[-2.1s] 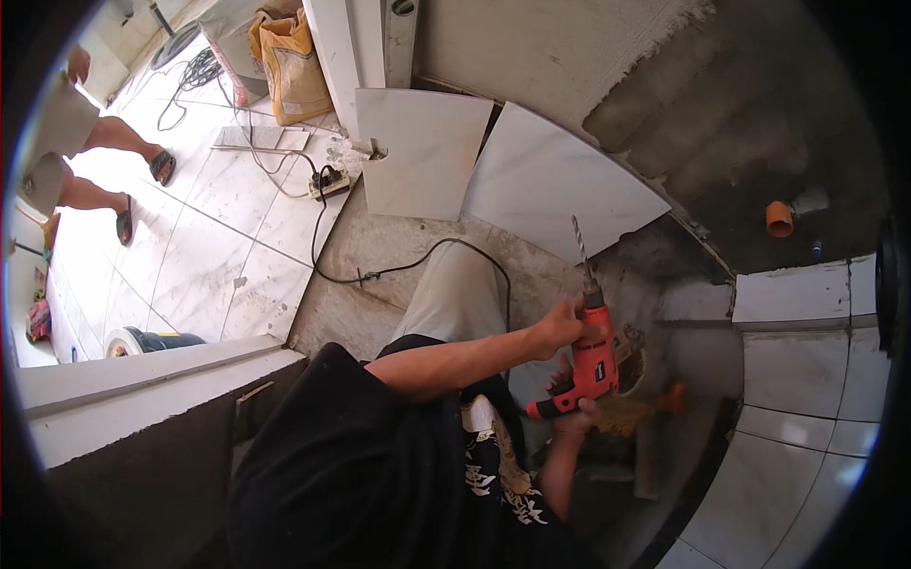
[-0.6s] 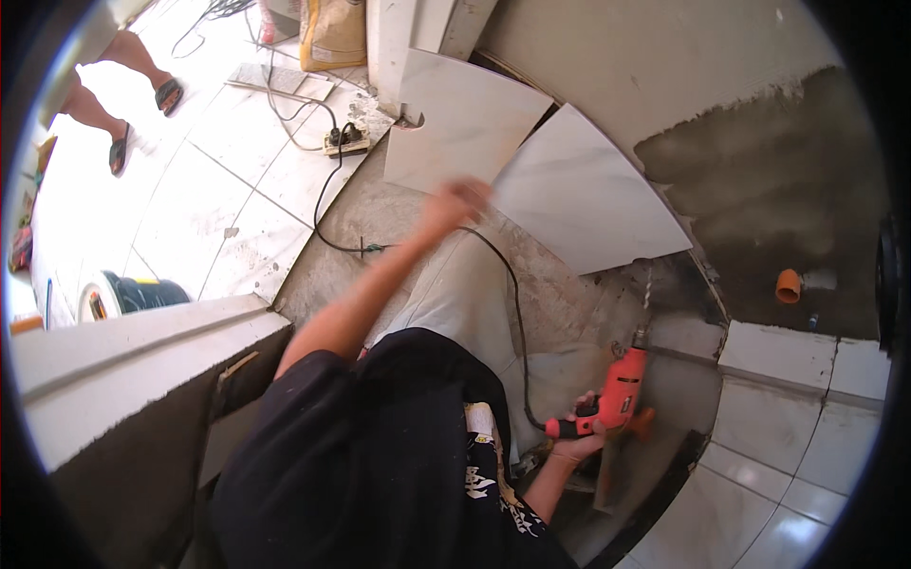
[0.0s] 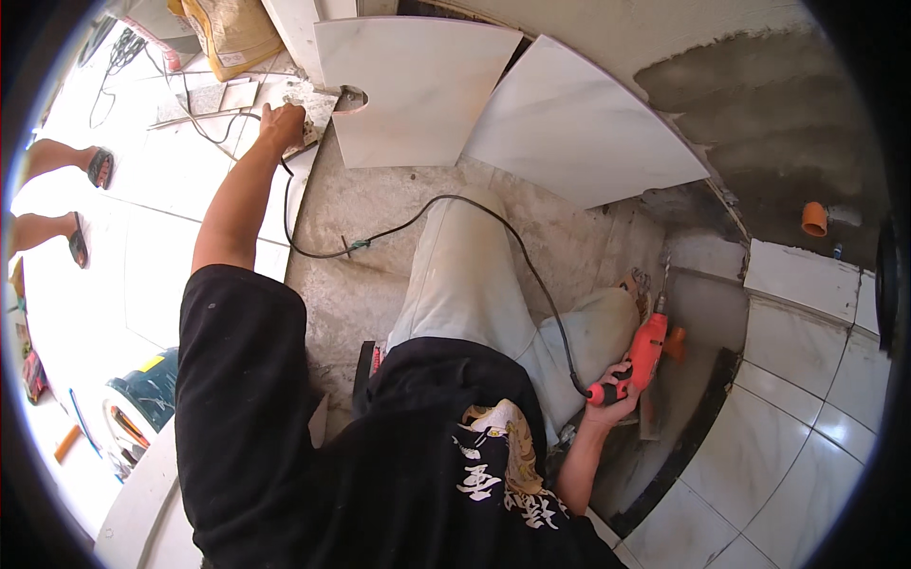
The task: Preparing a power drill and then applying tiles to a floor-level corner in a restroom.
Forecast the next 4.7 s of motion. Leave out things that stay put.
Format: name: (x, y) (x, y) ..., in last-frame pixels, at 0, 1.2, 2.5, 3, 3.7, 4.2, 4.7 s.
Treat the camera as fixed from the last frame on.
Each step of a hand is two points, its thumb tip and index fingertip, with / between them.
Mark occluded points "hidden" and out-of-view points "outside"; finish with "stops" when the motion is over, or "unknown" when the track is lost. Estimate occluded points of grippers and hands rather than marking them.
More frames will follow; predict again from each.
black drill plug and cord: hidden (254, 155) (243, 186) (243, 186) (243, 186) (237, 167) (268, 144)
black plug with long cable: (290, 143) (290, 143) (229, 140) (279, 123) (293, 132) (285, 131) (285, 131)
left hand: (296, 145)/(295, 128) (260, 159)/(258, 156) (251, 133)/(240, 140) (295, 131)/(284, 119) (302, 140)/(288, 124) (246, 169)/(240, 165) (268, 143)/(267, 132)

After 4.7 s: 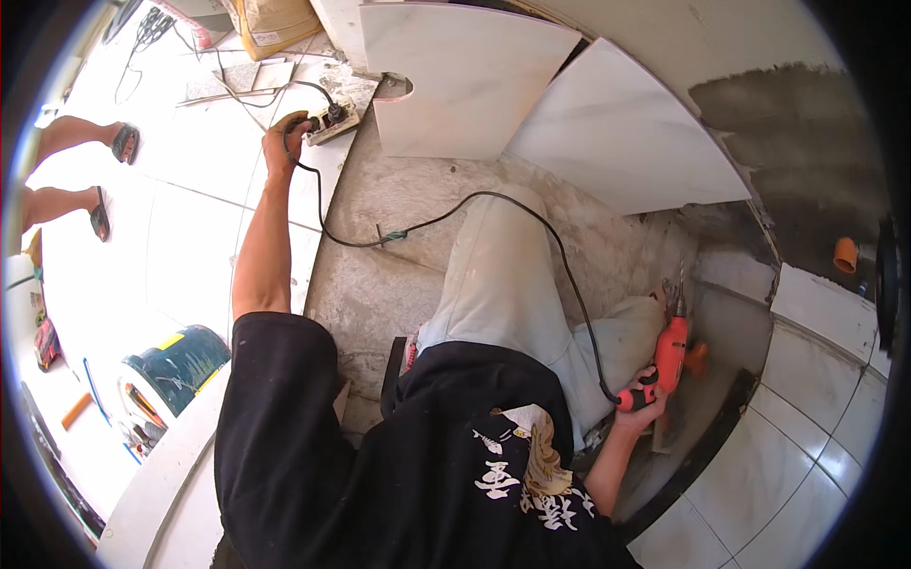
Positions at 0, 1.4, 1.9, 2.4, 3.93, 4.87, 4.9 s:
left hand: (305, 124)/(305, 113) (459, 212)/(466, 193) (539, 242)/(551, 224) (284, 146)/(274, 139) (317, 129)/(311, 122) (572, 293)/(573, 275) (568, 304)/(565, 288)

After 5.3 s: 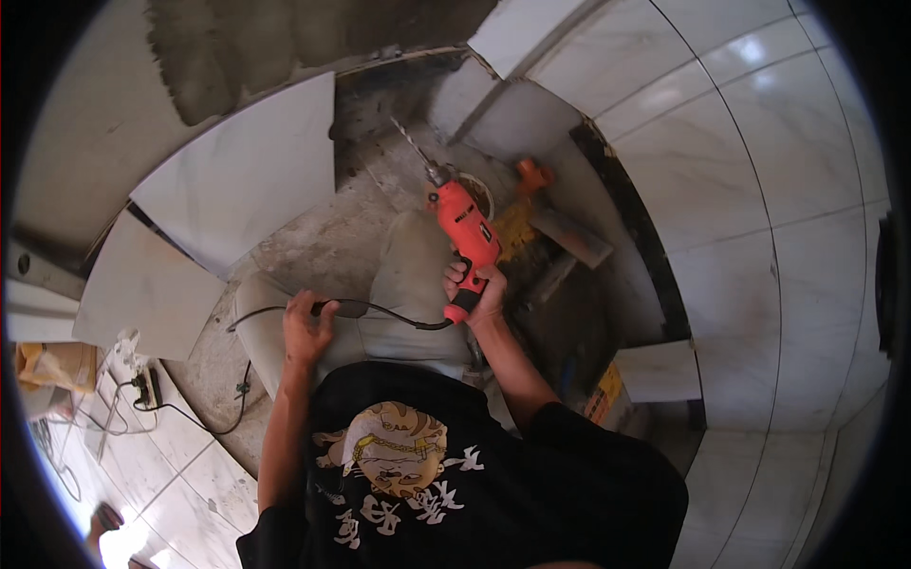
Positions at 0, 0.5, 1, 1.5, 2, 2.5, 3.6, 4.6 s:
red power drill: (465, 225) (403, 252) (298, 339) (337, 334) (314, 335) stops
left hand: (335, 306)/(329, 303) (333, 269)/(343, 254) (243, 290)/(269, 276) (289, 270)/(321, 270) (280, 275)/(300, 257) (280, 278)/(298, 259) (275, 283)/(295, 261) (272, 274)/(289, 256)
right hand: (480, 271)/(458, 249) (447, 310)/(413, 274) (383, 358)/(353, 304) (396, 342)/(377, 300) (371, 340)/(350, 301) (373, 340)/(358, 312) (372, 350)/(356, 318) (371, 338)/(371, 312)

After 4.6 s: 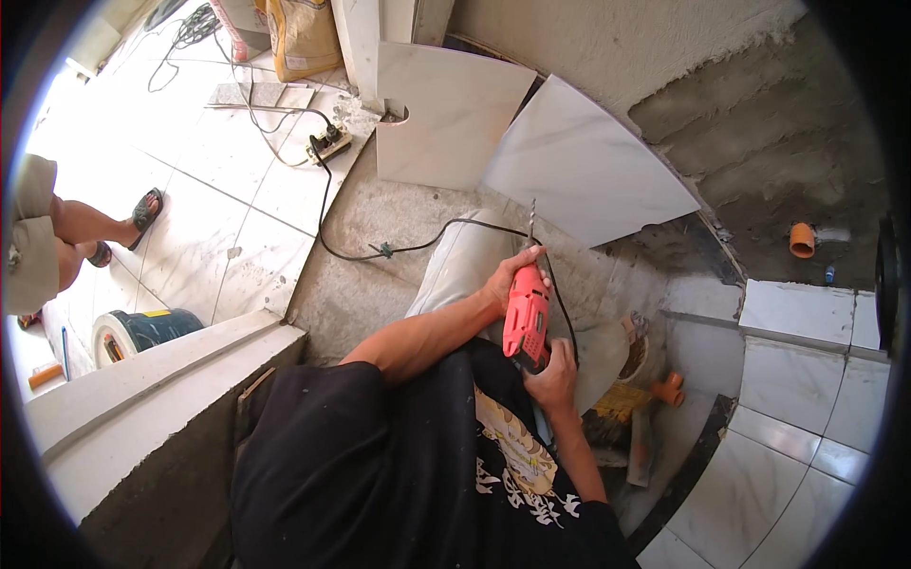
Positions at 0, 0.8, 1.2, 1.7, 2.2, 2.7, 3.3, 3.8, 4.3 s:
red power drill: (527, 313) (565, 325) (639, 363) (614, 365) (613, 368) (639, 316) (590, 281) (568, 257) (568, 257)
cream power strip: (330, 145) (330, 145) (330, 145) (330, 147) (333, 147) (329, 150) (331, 154) (316, 172) (290, 180)
black drill plug and cord: (317, 144) (317, 144) (317, 144) (323, 153) (327, 151) (310, 153) (320, 164) (325, 176) (320, 186)
black plug with long cable: (333, 134) (333, 134) (333, 134) (333, 134) (333, 134) (331, 137) (341, 143) (329, 156) (300, 156)
left hand: (535, 247)/(546, 250) (561, 249)/(563, 268) (299, 148)/(290, 140) (319, 157)/(316, 151) (327, 158)/(319, 151) (323, 162)/(308, 145) (318, 179)/(305, 158) (317, 189)/(297, 165) (298, 193)/(283, 159)
right hand: (523, 358)/(546, 347) (562, 369)/(579, 341) (640, 374)/(617, 359) (606, 390)/(596, 369) (608, 415)/(600, 393) (617, 334)/(620, 329) (561, 300)/(581, 294) (516, 245)/(523, 239) (323, 157)/(329, 164)

